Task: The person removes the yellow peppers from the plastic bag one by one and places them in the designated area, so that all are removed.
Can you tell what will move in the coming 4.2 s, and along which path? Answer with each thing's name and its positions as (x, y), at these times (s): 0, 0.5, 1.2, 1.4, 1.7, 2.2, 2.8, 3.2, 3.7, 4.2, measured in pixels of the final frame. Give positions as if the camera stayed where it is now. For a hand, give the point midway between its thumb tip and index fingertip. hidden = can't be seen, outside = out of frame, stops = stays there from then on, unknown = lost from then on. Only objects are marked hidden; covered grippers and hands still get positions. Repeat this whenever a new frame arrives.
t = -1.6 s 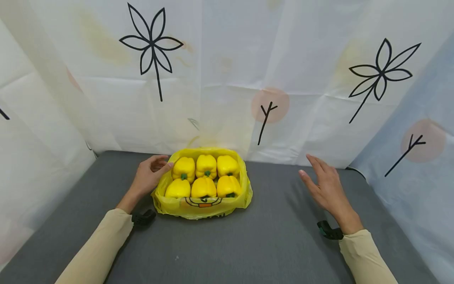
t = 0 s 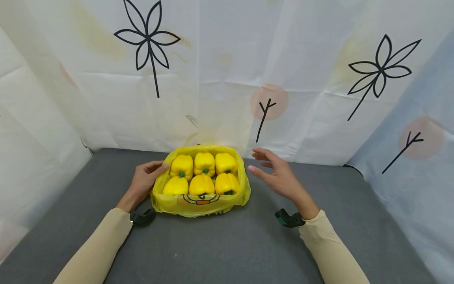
yellow bell pepper: (227, 184) (227, 184) (226, 184) (226, 185) (226, 186) (226, 188) (232, 174) (248, 161) (264, 159) (267, 167)
right hand: (250, 160) (233, 167) (228, 181) (226, 182) (226, 185) (225, 188) (233, 172) (249, 159) (267, 155) (269, 161)

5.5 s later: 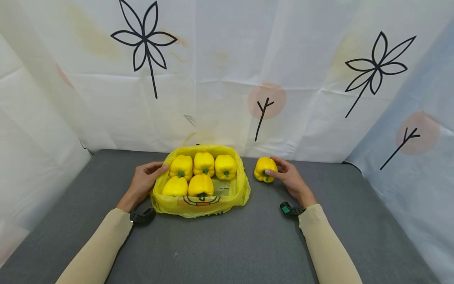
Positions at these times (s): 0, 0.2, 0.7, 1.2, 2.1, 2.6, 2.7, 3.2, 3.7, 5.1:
right hand: (268, 164) (268, 164) (272, 160) (274, 154) (255, 156) (231, 158) (226, 158) (215, 166) (209, 175) (203, 183)

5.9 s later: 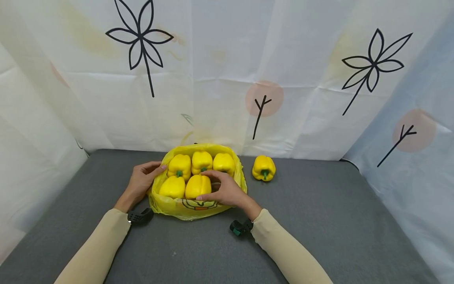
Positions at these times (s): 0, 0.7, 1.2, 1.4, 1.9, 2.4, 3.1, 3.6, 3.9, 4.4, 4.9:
yellow bell pepper: (198, 187) (199, 184) (203, 178) (207, 174) (225, 167) (252, 159) (275, 153) (288, 153) (292, 156) (293, 164) (291, 170)
right hand: (198, 187) (199, 183) (204, 174) (209, 171) (228, 165) (255, 156) (281, 150) (293, 148) (297, 151) (299, 159) (295, 163)

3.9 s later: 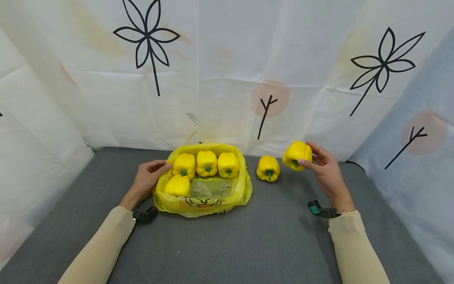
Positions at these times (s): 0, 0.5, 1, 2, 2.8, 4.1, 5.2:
yellow bell pepper: (297, 156) (298, 165) (296, 170) (293, 171) stops
right hand: (303, 152) (304, 159) (301, 164) (297, 165) (296, 165) (302, 161) (294, 148)

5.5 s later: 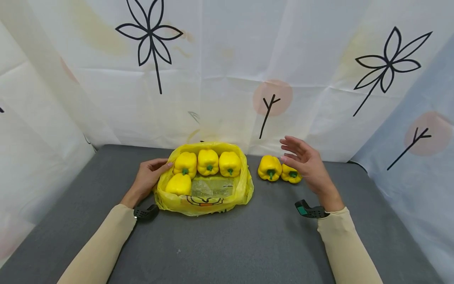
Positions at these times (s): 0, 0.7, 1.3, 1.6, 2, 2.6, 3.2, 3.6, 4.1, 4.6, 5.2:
right hand: (282, 147) (252, 147) (226, 152) (215, 155) (206, 161) (190, 169) (183, 176) (180, 178) (178, 179) stops

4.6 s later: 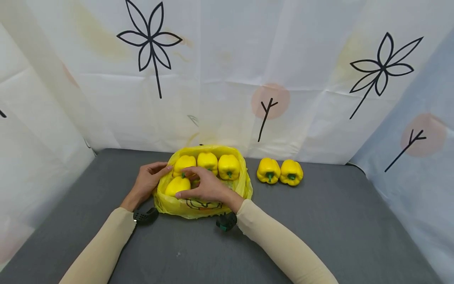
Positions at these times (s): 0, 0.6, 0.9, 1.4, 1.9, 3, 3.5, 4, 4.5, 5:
yellow bell pepper: (178, 188) (178, 188) (178, 187) (178, 188) (178, 188) (178, 190) (179, 189) (183, 186) (186, 182) (193, 175)
right hand: (177, 183) (178, 183) (177, 184) (178, 185) (179, 186) (180, 192) (181, 190) (184, 185) (189, 179) (196, 172)

